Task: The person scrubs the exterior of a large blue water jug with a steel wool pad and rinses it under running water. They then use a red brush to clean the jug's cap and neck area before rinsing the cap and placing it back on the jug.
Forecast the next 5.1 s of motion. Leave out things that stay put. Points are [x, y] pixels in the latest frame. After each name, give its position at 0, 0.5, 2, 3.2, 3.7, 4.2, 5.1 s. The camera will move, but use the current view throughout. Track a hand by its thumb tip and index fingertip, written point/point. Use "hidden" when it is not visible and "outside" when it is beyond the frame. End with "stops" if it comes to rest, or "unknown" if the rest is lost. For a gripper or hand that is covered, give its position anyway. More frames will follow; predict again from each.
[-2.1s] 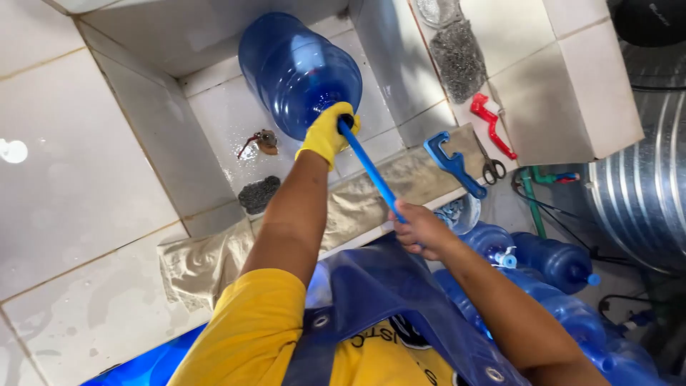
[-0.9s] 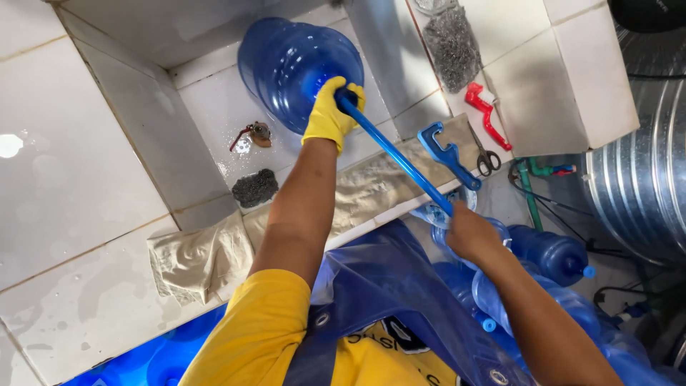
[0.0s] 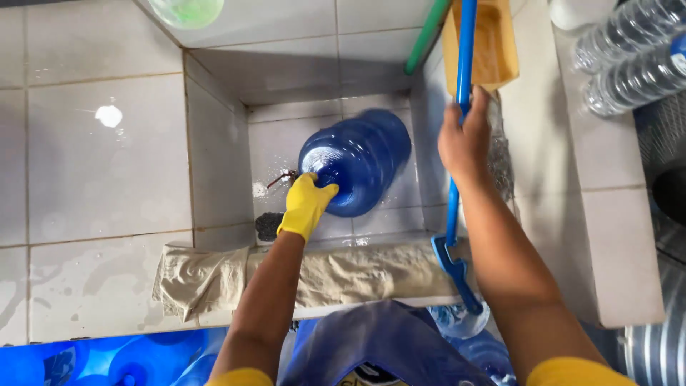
large blue water jug: [356, 161] [339, 178] [380, 173] [309, 177] [306, 180] [315, 186] [423, 181]
long blue-handled bottle brush: [463, 96] [419, 32] hidden [357, 95] [357, 95] [357, 95] hidden
left hand: [335, 187]/[316, 175] [335, 175]/[322, 159] [321, 169]/[328, 185] [285, 183]/[252, 181] [270, 182]/[244, 184] [277, 183]/[258, 167] [394, 177]/[370, 153]
right hand: [456, 104]/[469, 87] [414, 30]/[423, 31] [421, 139]/[421, 151] unknown

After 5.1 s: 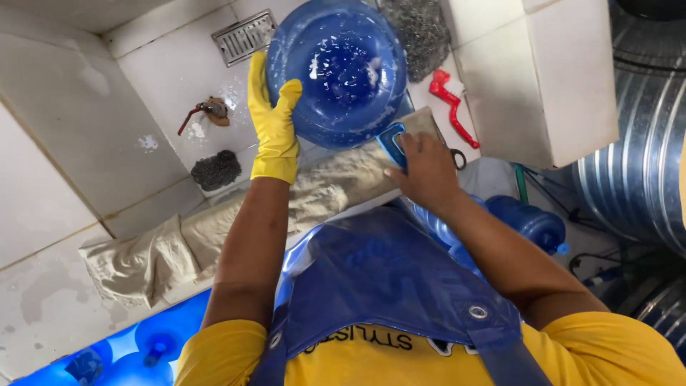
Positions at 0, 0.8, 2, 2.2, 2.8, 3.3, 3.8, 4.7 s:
large blue water jug: [337, 73] [337, 79] [325, 82] [332, 80] [316, 80] [323, 88] [310, 86] [316, 81]
silver steel wool pad: [418, 34] [420, 12] [327, 9] [320, 80] [339, 52] [293, 41] outside [287, 60]
left hand: [295, 82]/[258, 56] [286, 47]/[273, 20] [241, 82]/[263, 57] [273, 78]/[258, 61] [295, 70]/[259, 20] [310, 102]/[257, 82] [306, 108]/[260, 95] [292, 89]/[250, 62]
right hand: [387, 174]/[402, 138] [423, 39]/[414, 2] [299, 73]/[288, 31] [313, 100]/[300, 63] [327, 86]/[317, 46] [267, 49]/[280, 66] [286, 2]/[292, 26] [279, 58]/[278, 52]

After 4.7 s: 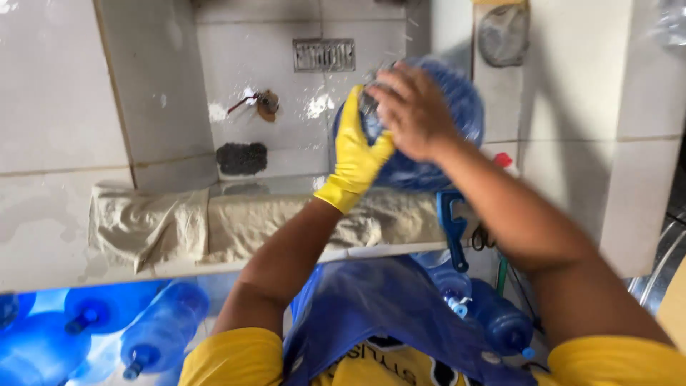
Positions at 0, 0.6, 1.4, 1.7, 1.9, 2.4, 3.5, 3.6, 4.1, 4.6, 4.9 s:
silver steel wool pad: [377, 94] [358, 101] [421, 73] [392, 67] [410, 51] [409, 128] [423, 105] [448, 95] [390, 65] [416, 56] [458, 93]
left hand: [391, 123]/[358, 85] [403, 155]/[353, 106] [394, 130]/[363, 84] [398, 142]/[356, 106] [394, 136]/[365, 112] [402, 77]/[370, 83] [391, 70]/[364, 77] [399, 81]/[376, 47] [396, 141]/[352, 103] [385, 96]/[360, 109] [416, 91]/[395, 52]
right hand: [388, 92]/[384, 86] [367, 100]/[364, 97] [399, 94]/[398, 77] [381, 68]/[384, 77] [405, 62]/[400, 65] [416, 137]/[414, 108] [408, 124]/[412, 89] [428, 112]/[435, 79] [388, 82]/[390, 81] [401, 67]/[403, 60] [439, 105]/[452, 71]

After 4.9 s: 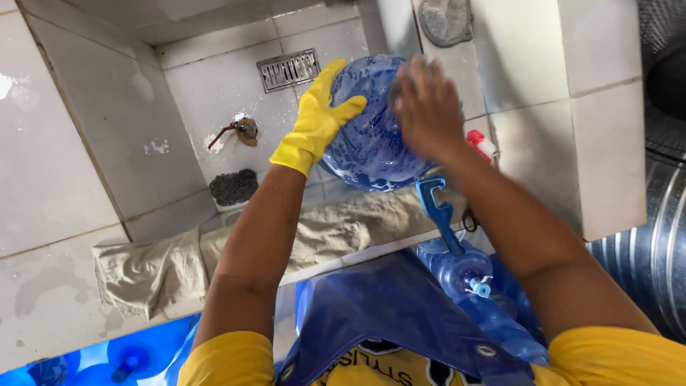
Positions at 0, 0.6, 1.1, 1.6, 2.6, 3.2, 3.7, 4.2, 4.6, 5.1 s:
large blue water jug: [384, 122] [377, 129] [385, 120] [328, 126] [236, 124] [125, 144] [155, 109] [193, 83] [184, 91] [161, 103]
silver steel wool pad: [414, 84] [338, 73] [397, 108] [459, 79] hidden [456, 91] stops
left hand: [364, 96]/[340, 61] [355, 132]/[311, 104] [353, 125]/[311, 100] [291, 140]/[258, 120] [251, 101]/[177, 82] [75, 130]/[39, 104] [96, 92]/[62, 76] [137, 40]/[114, 27] [136, 72]/[133, 49] [91, 102]/[87, 85]
right hand: [394, 102]/[399, 66] [338, 80]/[339, 86] [382, 132]/[382, 98] [413, 77]/[427, 52] [282, 89]/[299, 78] unknown

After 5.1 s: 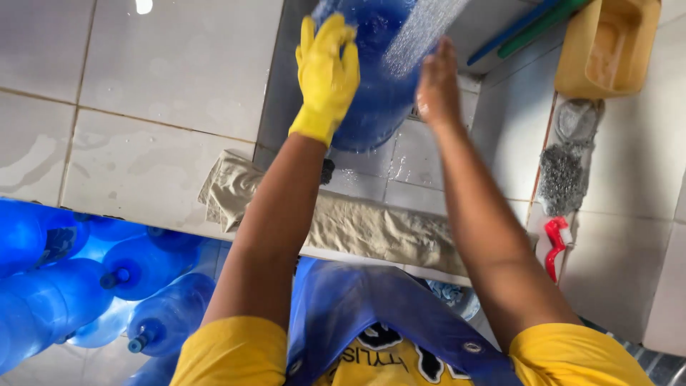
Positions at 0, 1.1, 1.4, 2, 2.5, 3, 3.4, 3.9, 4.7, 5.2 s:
large blue water jug: [373, 69] [400, 76] [400, 90] [367, 78] [348, 67] [348, 73] [389, 119] [389, 104] [389, 79] [381, 104]
left hand: [350, 42]/[354, 30] [447, 50]/[443, 43] [401, 115]/[405, 106] [362, 92]/[360, 79] [341, 24]/[336, 20] [321, 56]/[321, 59] [399, 129]/[400, 123] unknown
right hand: [429, 54]/[443, 37] [466, 80]/[469, 66] [466, 106]/[478, 88] [394, 99]/[396, 74] [366, 53]/[386, 23] [396, 43]/[401, 38] [344, 76]/[362, 80] unknown

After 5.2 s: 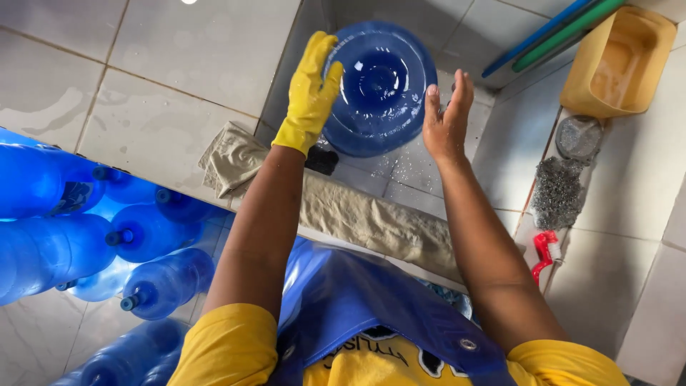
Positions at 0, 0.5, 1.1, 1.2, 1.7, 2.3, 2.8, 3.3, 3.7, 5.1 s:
large blue water jug: [375, 88] [353, 67] [357, 68] [360, 67] [377, 52] [380, 56] [379, 61] [373, 92] [368, 70] [385, 82]
left hand: [338, 65]/[333, 39] [302, 45]/[286, 26] [305, 36]/[291, 14] [307, 34]/[294, 12] [336, 25]/[325, 1] [400, 22]/[395, 22] [385, 48]/[384, 48] [361, 109]/[365, 103] [385, 69]/[382, 65] [420, 127]/[422, 92]
right hand: [432, 91]/[459, 72] [423, 107]/[443, 89] [448, 91]/[491, 59] [469, 61]/[523, 26] outside [412, 60]/[409, 52] [416, 59]/[419, 43] [405, 27]/[406, 29] [404, 49]/[396, 20] unknown

